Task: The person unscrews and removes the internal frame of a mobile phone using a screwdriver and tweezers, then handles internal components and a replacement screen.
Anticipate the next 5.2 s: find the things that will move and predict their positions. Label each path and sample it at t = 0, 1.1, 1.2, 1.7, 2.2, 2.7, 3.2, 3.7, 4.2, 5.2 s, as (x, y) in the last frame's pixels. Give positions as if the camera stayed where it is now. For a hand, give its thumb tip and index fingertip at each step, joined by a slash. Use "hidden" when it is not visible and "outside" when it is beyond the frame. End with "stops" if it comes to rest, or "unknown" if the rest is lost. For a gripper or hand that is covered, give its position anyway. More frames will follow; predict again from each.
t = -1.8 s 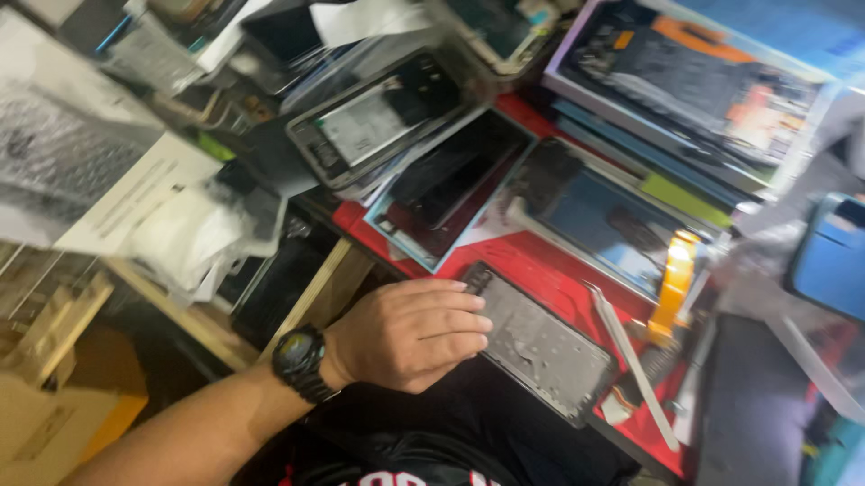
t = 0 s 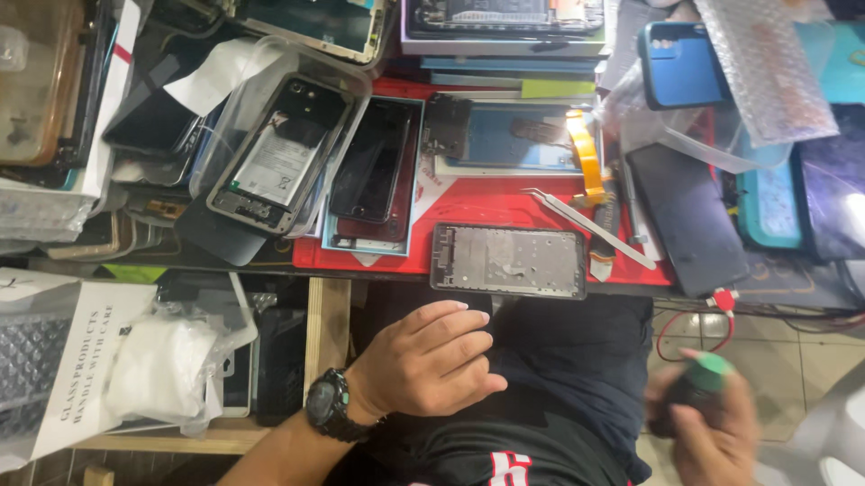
gray metal phone frame: (508, 262) (515, 300) (510, 300) (499, 294) (495, 293) (497, 294) (496, 293) (497, 293) (496, 296) (495, 268)
green and black electric screwdriver: (695, 394) (664, 350) (685, 339) (672, 333) (655, 319) (638, 308) (619, 299) (597, 280) (575, 268) (626, 284)
left hand: (507, 379)/(474, 367) (514, 330)/(520, 328) (511, 334)/(516, 324) (500, 330)/(531, 300) (499, 328)/(530, 303) (502, 327)/(530, 303) (501, 326)/(530, 301) (501, 324)/(532, 299) (505, 323)/(533, 299) (511, 309)/(523, 260)
right hand: (657, 390)/(667, 331) (649, 372)/(657, 328) (669, 362)/(685, 315) (679, 351)/(674, 301) (648, 338)/(650, 290) (637, 332)/(639, 283) (619, 320)/(618, 272) (604, 308)/(601, 256) (580, 295)/(578, 243) (624, 314)/(626, 249)

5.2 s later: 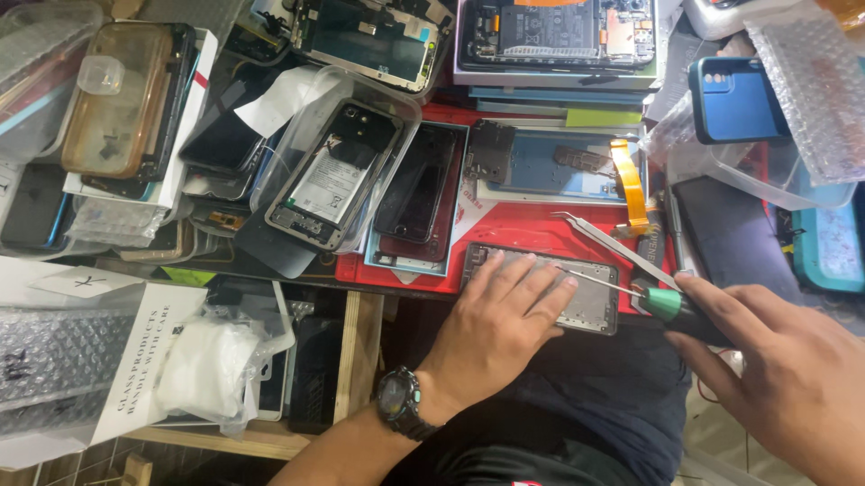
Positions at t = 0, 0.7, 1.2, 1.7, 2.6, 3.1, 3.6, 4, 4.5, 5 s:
green and black electric screwdriver: (679, 312) (648, 470) outside (732, 461) (705, 327) (725, 345) (734, 351) (732, 350) (713, 340) (692, 333)
left hand: (556, 331)/(570, 282) (532, 423)/(528, 427) (518, 428)/(522, 424) (485, 383)/(478, 382) (541, 329)/(571, 310) (537, 328)/(573, 313) unknown
right hand: (675, 343)/(679, 275) outside/(659, 438) outside/(651, 457) outside/(719, 423) (705, 358)/(718, 305) (724, 376)/(733, 320) (730, 377)/(742, 322) (731, 378)/(743, 322) (711, 368)/(722, 314) (692, 367)/(700, 308)

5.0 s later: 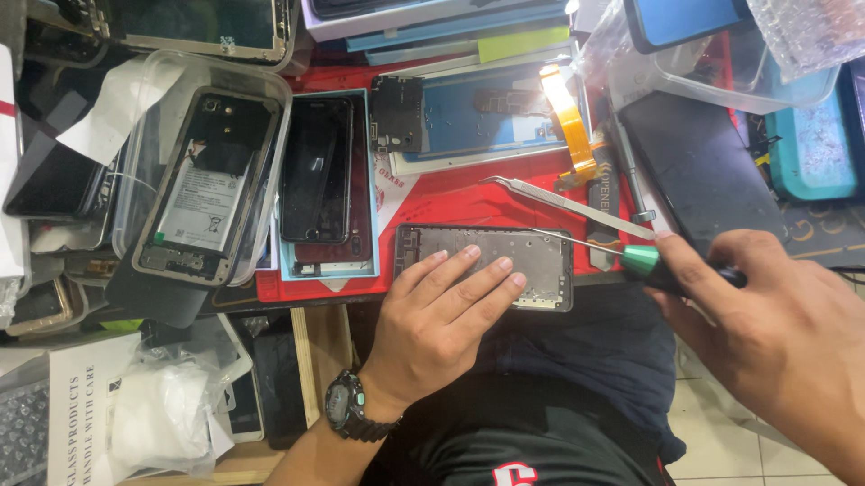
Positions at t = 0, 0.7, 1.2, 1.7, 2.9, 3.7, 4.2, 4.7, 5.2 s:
green and black electric screwdriver: (657, 266) (613, 259) (619, 261) (648, 272) (662, 273) (635, 271) (622, 268) (590, 271) (569, 265)
left hand: (483, 300)/(518, 277) (484, 300)/(516, 279) (481, 300)/(513, 278) (486, 302)/(512, 278) (518, 275)/(505, 262) (494, 308)/(500, 276) (495, 305)/(498, 273) (493, 303)/(497, 273) (488, 300)/(493, 272)
right hand: (661, 303)/(662, 237) (621, 299)/(625, 236) (625, 297)/(629, 237) (646, 305)/(649, 242) (662, 307)/(674, 242) (640, 308)/(646, 239) (627, 308)/(631, 238) (598, 314)/(603, 239) (574, 302)/(580, 235)

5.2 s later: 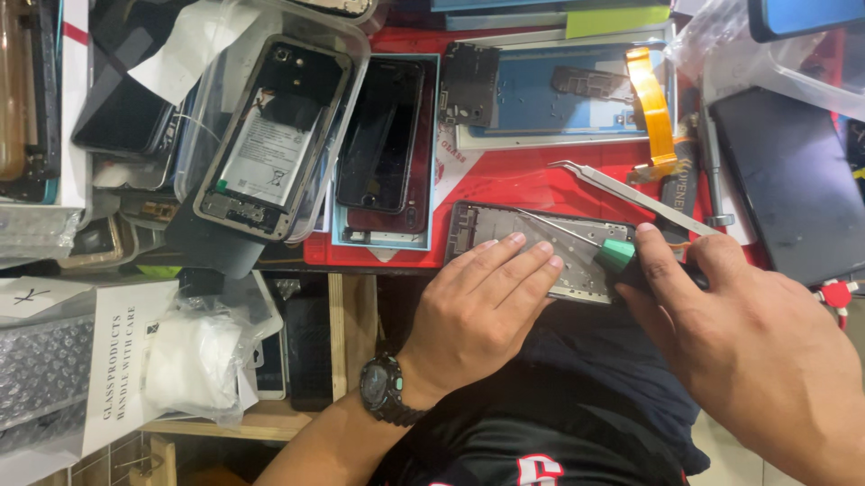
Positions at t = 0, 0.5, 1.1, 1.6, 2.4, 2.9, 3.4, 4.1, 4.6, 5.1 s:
green and black electric screwdriver: (631, 263) (611, 250) (583, 236) (571, 230) (588, 229) (596, 233) (568, 233) (629, 226) (674, 243) (668, 241)
left hand: (544, 289)/(554, 261) (537, 287)/(549, 257) (529, 285)/(543, 255) (531, 284)/(540, 257) (532, 286)/(543, 257) (530, 287)/(543, 257) (530, 284)/(541, 256) (540, 293)/(546, 258) (474, 210)/(478, 198) (517, 211)/(508, 210)
right hand: (632, 303)/(647, 234) (616, 293)/(624, 221) (594, 278)/(599, 203) (587, 269)/(583, 197) (600, 264)/(601, 201) (601, 273)/(608, 206) (584, 278)/(580, 200) (635, 253)/(632, 188) (675, 264)/(679, 209) (668, 272)/(672, 212)

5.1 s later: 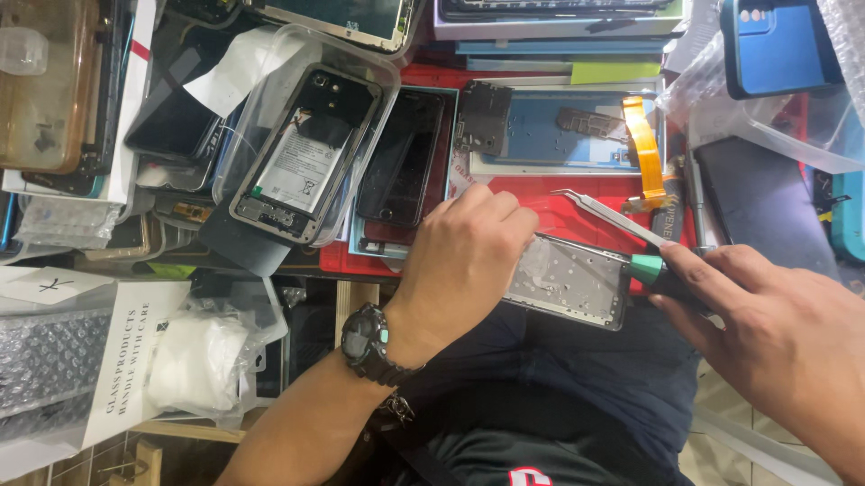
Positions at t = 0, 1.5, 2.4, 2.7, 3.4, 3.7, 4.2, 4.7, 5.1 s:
gray metal phone frame: (545, 275) (542, 275) (534, 365) (530, 362) (532, 363) (541, 364) (538, 367) (529, 363) (517, 356)
green and black electric screwdriver: (662, 275) (618, 360) (708, 339) (711, 347) (709, 362) (710, 362) (708, 361) (708, 361) (706, 333)
left hand: (528, 238)/(520, 236) (530, 359)/(519, 342) (537, 370)/(543, 373) (532, 367)/(528, 374) (534, 369)/(500, 385) (543, 372)/(507, 391) (544, 372)/(512, 387) (533, 370)/(509, 384) (520, 359)/(537, 360)
right hand: (662, 304)/(666, 249) (631, 365)/(620, 306) (706, 366)/(713, 312) (709, 374)/(715, 320) (707, 385)/(716, 332) (710, 386)/(721, 336) (712, 386)/(726, 339) (711, 388)/(722, 335) (702, 362)/(716, 310)

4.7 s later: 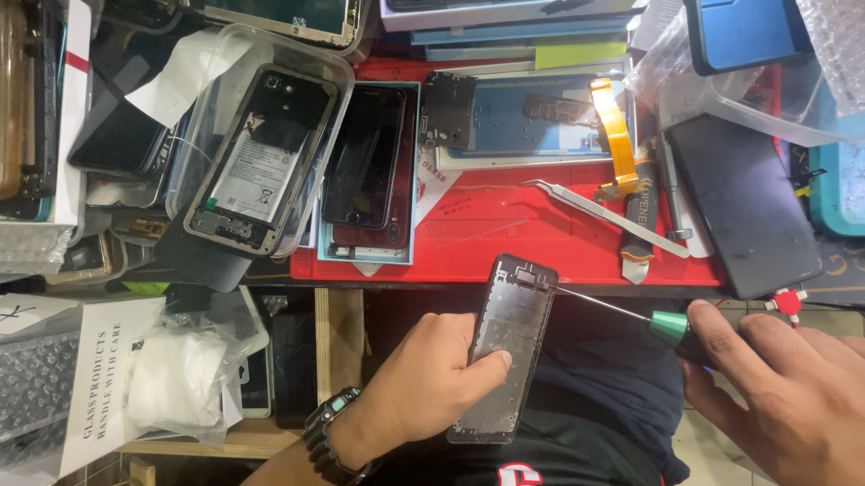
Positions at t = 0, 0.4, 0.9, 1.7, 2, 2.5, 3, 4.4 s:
gray metal phone frame: (503, 350) (493, 343) (486, 337) (492, 330) (482, 328) (485, 314) (481, 275) (513, 247)
green and black electric screwdriver: (684, 333) (681, 306) (690, 308) (695, 308) (716, 305) (681, 309) (683, 308) (751, 346)
left hand: (506, 357)/(484, 372) (494, 346)/(512, 346) (483, 337)/(506, 330) (489, 339)/(483, 346) (486, 332)/(496, 338) (494, 340)/(459, 282) (486, 327)/(491, 202) (514, 300)/(550, 201)
right hand: (688, 359)/(696, 306) (678, 335)/(689, 282) (687, 336)/(695, 284) (704, 336)/(704, 285) (705, 327)/(709, 268) (669, 336)/(683, 281) (678, 343)/(689, 285) (739, 365)/(758, 310)

